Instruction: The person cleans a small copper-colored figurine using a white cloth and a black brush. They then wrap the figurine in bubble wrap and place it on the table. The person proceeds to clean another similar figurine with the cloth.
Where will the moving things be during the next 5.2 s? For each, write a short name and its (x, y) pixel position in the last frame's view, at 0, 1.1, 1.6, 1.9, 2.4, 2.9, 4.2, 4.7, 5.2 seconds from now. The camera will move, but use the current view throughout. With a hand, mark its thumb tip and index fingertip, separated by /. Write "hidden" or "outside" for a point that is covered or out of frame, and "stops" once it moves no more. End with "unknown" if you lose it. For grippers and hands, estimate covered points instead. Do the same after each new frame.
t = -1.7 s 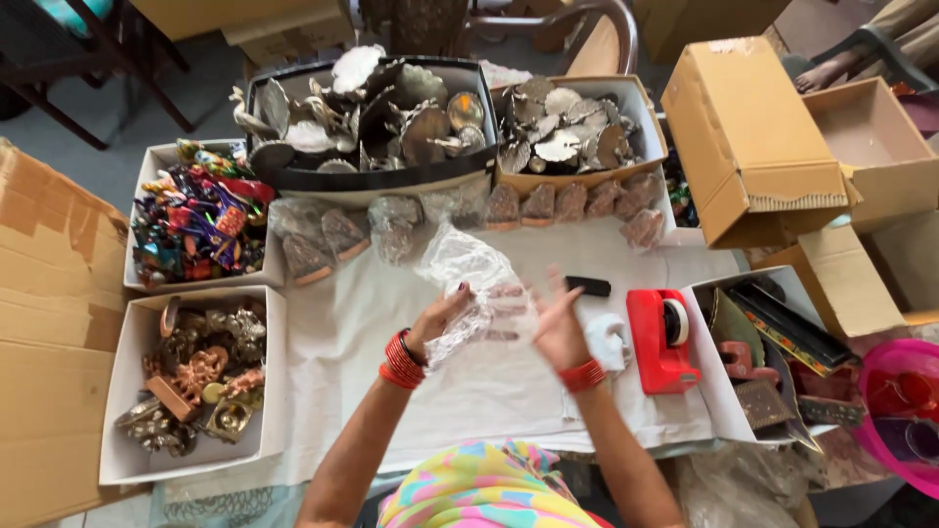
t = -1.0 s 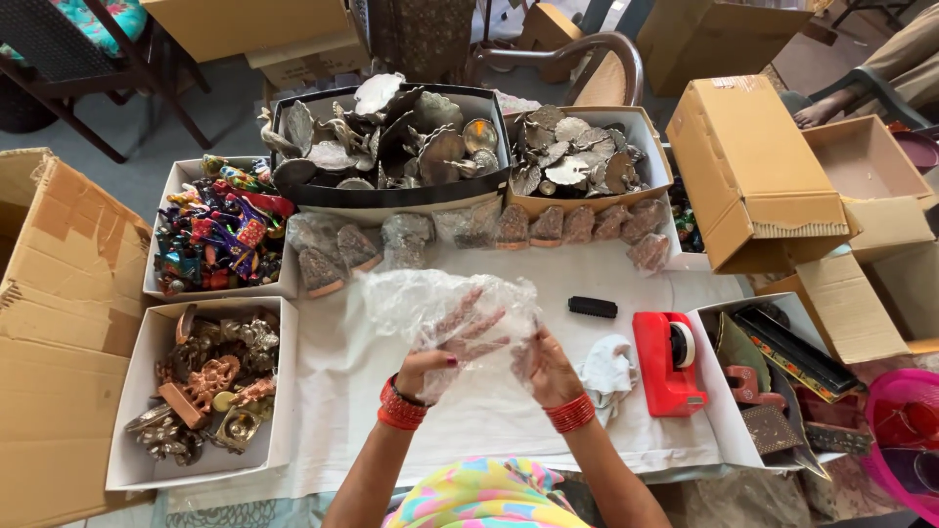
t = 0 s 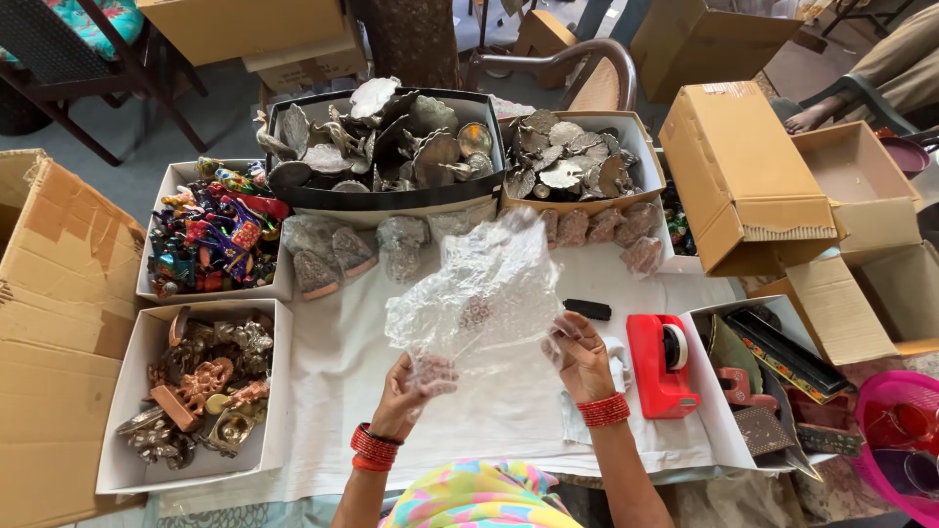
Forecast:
clear bubble wrap sheet: (477, 298) (466, 311) (453, 312) (454, 298) (457, 315) (457, 299) (462, 300) (466, 311) (468, 324)
left hand: (430, 388)/(434, 355) (445, 342)/(441, 331) (442, 349)/(433, 340) (435, 330)/(404, 310) (436, 305)/(427, 310) (420, 289)/(414, 289) (474, 311)/(458, 284) (456, 323)/(457, 303) (475, 340)/(467, 325)
right hand: (564, 336)/(571, 313) (519, 313)/(521, 287) (496, 301)/(507, 273) (465, 318)/(475, 274) (478, 272)/(479, 255) (486, 260)/(488, 243) (472, 289)/(472, 261) (478, 324)/(477, 300) (481, 330)/(491, 301)

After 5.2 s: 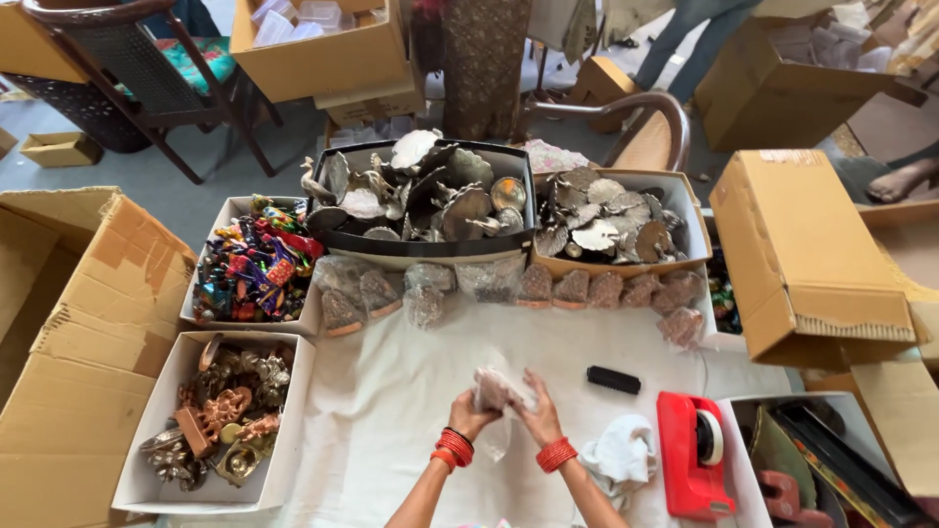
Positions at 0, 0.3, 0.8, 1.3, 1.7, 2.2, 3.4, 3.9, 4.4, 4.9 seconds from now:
small copper figurine: (496, 392) (494, 382) (491, 389) (503, 411) (493, 419) (483, 440) (506, 450) (516, 447) (527, 456) (532, 465)
clear bubble wrap sheet: (496, 393) (487, 369) (471, 387) (492, 398) (481, 403) (479, 425) (504, 455) (510, 445) (507, 446) (516, 454)
left hand: (501, 411)/(494, 394) (499, 407)/(493, 387) (497, 420)/(495, 396) (506, 447)/(499, 411) (515, 459)/(495, 417) (503, 482)/(463, 414) (521, 506)/(485, 426) (521, 498)/(489, 424) (503, 481)/(515, 438) (508, 494)/(529, 440)
right hand: (508, 400)/(521, 370) (547, 395)/(525, 384) (491, 447)/(504, 410) (536, 422)/(525, 414) (520, 441)/(527, 426) (506, 478)/(538, 416) (548, 487)/(543, 474) (537, 477)/(537, 471) (547, 470)/(525, 463) (552, 472)/(518, 470)

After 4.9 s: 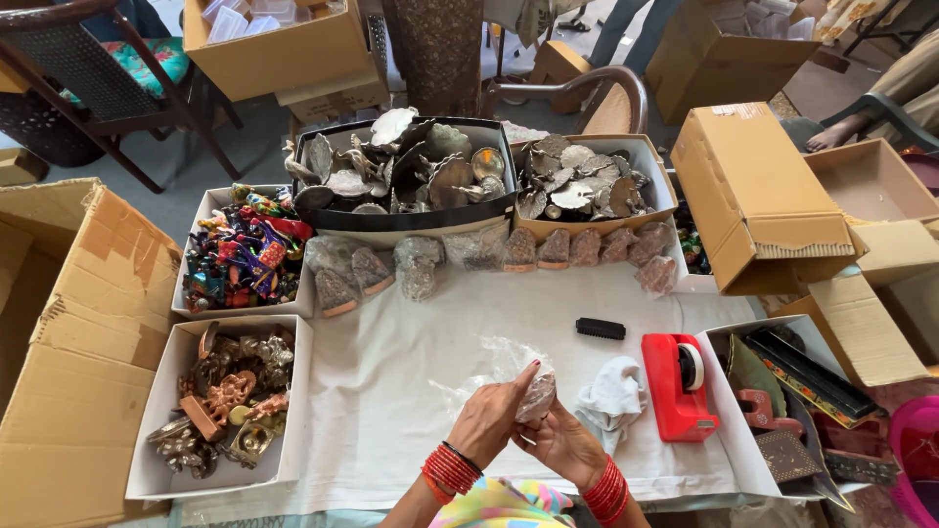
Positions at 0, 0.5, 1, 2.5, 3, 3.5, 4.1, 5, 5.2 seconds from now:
small copper figurine: (534, 396) (520, 406) (512, 412) (497, 388) (502, 399) (528, 374) (532, 374) (535, 377) (538, 378)
clear bubble wrap sheet: (521, 381) (518, 397) (513, 404) (497, 386) (503, 398) (528, 374) (534, 384) stops
left hand: (517, 415)/(533, 360) (528, 432)/(522, 370) (527, 429)/(525, 406) (528, 413)/(523, 395) (526, 414)/(531, 404) (511, 397)/(525, 367) (521, 395)/(522, 368) (536, 414)/(548, 389) (513, 421)/(551, 382)
right hand: (554, 395)/(522, 401) (547, 403)/(525, 407) (538, 415)/(524, 402) (526, 422)/(526, 413) (532, 419)/(536, 405) (542, 394)/(552, 382) (547, 396)/(554, 373) (549, 387)/(547, 366) (555, 387)/(554, 364)

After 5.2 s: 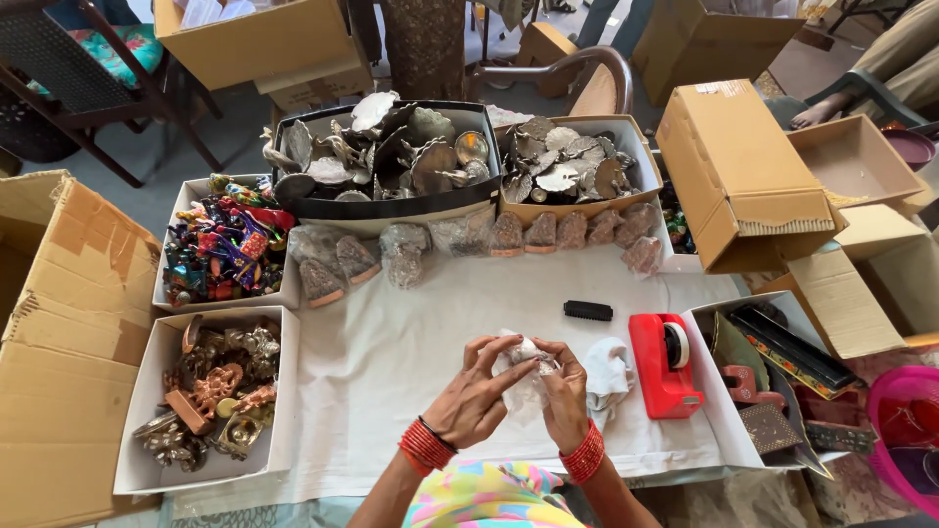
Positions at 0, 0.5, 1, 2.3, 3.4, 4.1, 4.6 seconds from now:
small copper figurine: (522, 359) (515, 367) (512, 376) (485, 364) (506, 325) (504, 386) (514, 341)
clear bubble wrap sheet: (522, 362) (515, 373) (512, 377) (485, 361) (504, 322) (504, 385) (513, 340)
left hand: (497, 401)/(534, 362) (507, 395)/(528, 374) (509, 391)/(511, 369) (484, 389)/(495, 354) (528, 369)/(513, 311) (500, 416)/(508, 361) (519, 366)/(518, 328)
right hand: (539, 368)/(538, 346) (530, 373)/(525, 356) (523, 378)/(524, 363) (504, 410)/(498, 372) (519, 358)/(525, 343) (515, 417)/(513, 381) (523, 369)/(527, 349)

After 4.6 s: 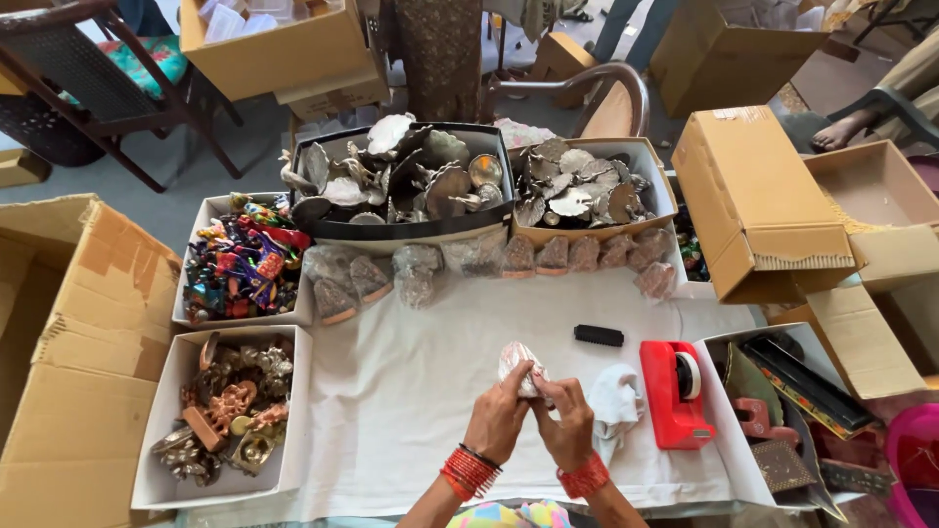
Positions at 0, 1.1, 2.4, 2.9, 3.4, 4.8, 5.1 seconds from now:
small copper figurine: (522, 371) (509, 329) (527, 371) (530, 372) (539, 382) (539, 425) (562, 435)
clear bubble wrap sheet: (522, 370) (509, 327) (527, 371) (530, 372) (539, 382) (539, 425) (562, 435)
left hand: (527, 397)/(527, 359) (512, 358)/(511, 325) (531, 391)/(524, 360) (533, 397)/(524, 363) (544, 402)/(536, 373) (539, 444)/(536, 416) (548, 451)/(552, 421)
right hand: (532, 398)/(536, 380) (529, 366)/(534, 336) (547, 400)/(556, 377) (564, 400)/(578, 353) (550, 418)/(577, 375) (520, 444)/(552, 374) (540, 442)/(567, 394)

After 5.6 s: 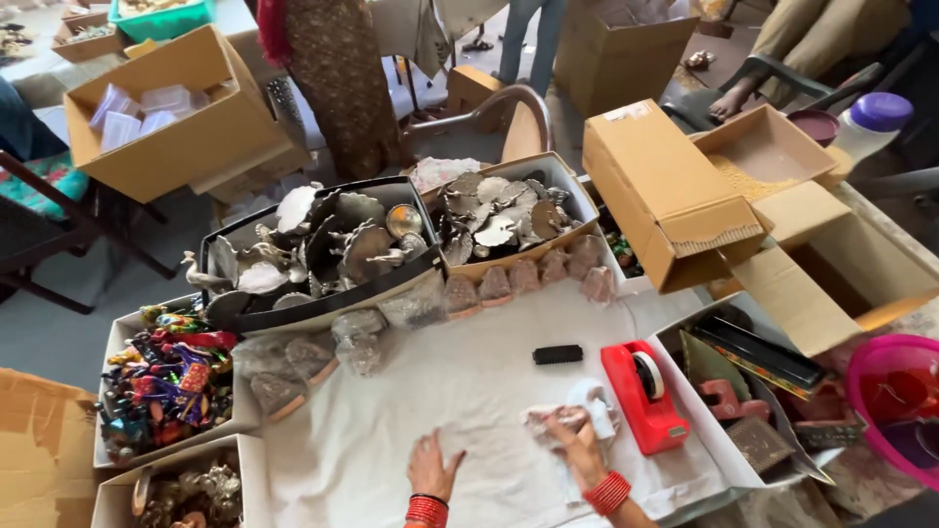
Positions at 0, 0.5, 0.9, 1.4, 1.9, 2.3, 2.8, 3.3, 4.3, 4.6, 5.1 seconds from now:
small copper figurine: (555, 424) (588, 292) (585, 288) (565, 287) stops
clear bubble wrap sheet: (555, 424) (588, 292) (585, 288) (565, 287) stops
left hand: (472, 454)/(445, 427) (443, 443)/(412, 431) (441, 432)/(411, 420) (447, 435)/(416, 423) (426, 444)/(394, 430) (438, 458)/(400, 428) (432, 486)/(410, 446) (341, 512)/(335, 497) outside outside outside
right hand: (549, 420)/(557, 412) (571, 296)/(594, 280) (566, 300)/(583, 277) (548, 404)/(541, 377) (597, 483)/(606, 442) (574, 455)/(584, 410) (568, 448)/(567, 412) (565, 457)/(562, 421) (564, 444)/(559, 408) (565, 447)/(561, 412) (565, 450)/(562, 417)

